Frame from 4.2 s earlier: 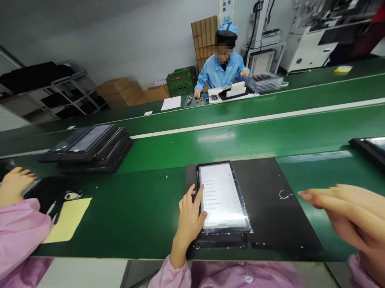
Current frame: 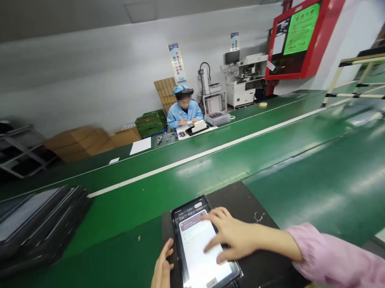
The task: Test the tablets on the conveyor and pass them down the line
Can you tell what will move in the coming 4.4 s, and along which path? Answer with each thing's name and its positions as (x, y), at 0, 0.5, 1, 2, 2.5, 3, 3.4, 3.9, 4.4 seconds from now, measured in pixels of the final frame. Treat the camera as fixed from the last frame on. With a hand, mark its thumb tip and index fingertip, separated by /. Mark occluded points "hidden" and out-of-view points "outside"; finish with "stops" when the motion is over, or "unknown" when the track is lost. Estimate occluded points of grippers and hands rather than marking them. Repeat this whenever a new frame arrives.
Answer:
tablet in black foam tray: (202, 244) (202, 244) (202, 244) (208, 249) stops
left hand: (160, 253)/(169, 240) (167, 211)/(169, 208) (198, 220)/(196, 205) (193, 205)/(202, 206) (190, 205)/(203, 202) (191, 211)/(199, 202) (212, 238)/(207, 196) (207, 244)/(207, 196) (196, 226)/(199, 197)
right hand: (214, 261)/(203, 249) (217, 214)/(211, 213) (212, 214)/(210, 219) (220, 204)/(219, 216) (221, 203)/(219, 216) (220, 205)/(219, 217) (220, 203)/(217, 213) (221, 202)/(218, 207) (219, 201)/(214, 203)

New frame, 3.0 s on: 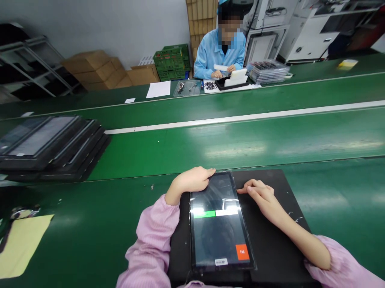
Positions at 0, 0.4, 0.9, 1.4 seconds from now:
left hand: (205, 179)/(215, 172) (224, 214)/(229, 170) (218, 216)/(228, 171) (208, 196)/(217, 167)
right hand: (245, 187)/(236, 195) (245, 185)/(234, 190) (246, 183)/(237, 184) (242, 181)/(232, 179)

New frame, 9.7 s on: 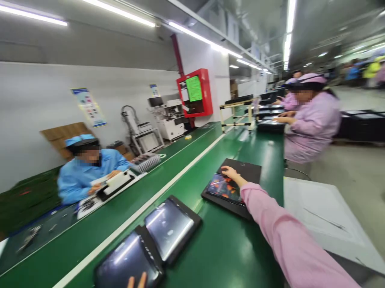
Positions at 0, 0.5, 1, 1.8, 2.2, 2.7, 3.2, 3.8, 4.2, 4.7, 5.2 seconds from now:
tablet in black foam tray: (227, 188) (235, 192) (235, 192) (235, 192) (235, 192) (235, 192) (235, 192) (235, 192) (235, 192) hidden hidden
white printed paper forms: (316, 214) (316, 214) (329, 218) (329, 213) (328, 215) (324, 205) (301, 205) outside outside outside outside
white pen: (325, 220) hidden hidden (326, 214) (317, 225) (342, 224) (320, 238) outside outside outside outside
right hand: (223, 169)/(226, 167) (310, 235)/(311, 219) (347, 240)/(347, 239) (312, 214)/(322, 210) (311, 232)/(328, 238) (336, 221)/(343, 223) (311, 234)/(315, 234) outside outside/(220, 255) outside outside

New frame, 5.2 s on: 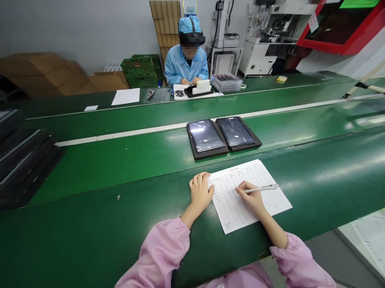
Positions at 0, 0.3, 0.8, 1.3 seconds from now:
white pen: (260, 189) (242, 197) (247, 193) (251, 184)
left hand: (210, 185)/(211, 176) (211, 187)/(211, 176) (218, 207)/(215, 178) (217, 207)/(216, 178)
right hand: (236, 188)/(240, 195) (219, 196)/(231, 202) (229, 190)/(237, 198) (232, 182)/(240, 186)

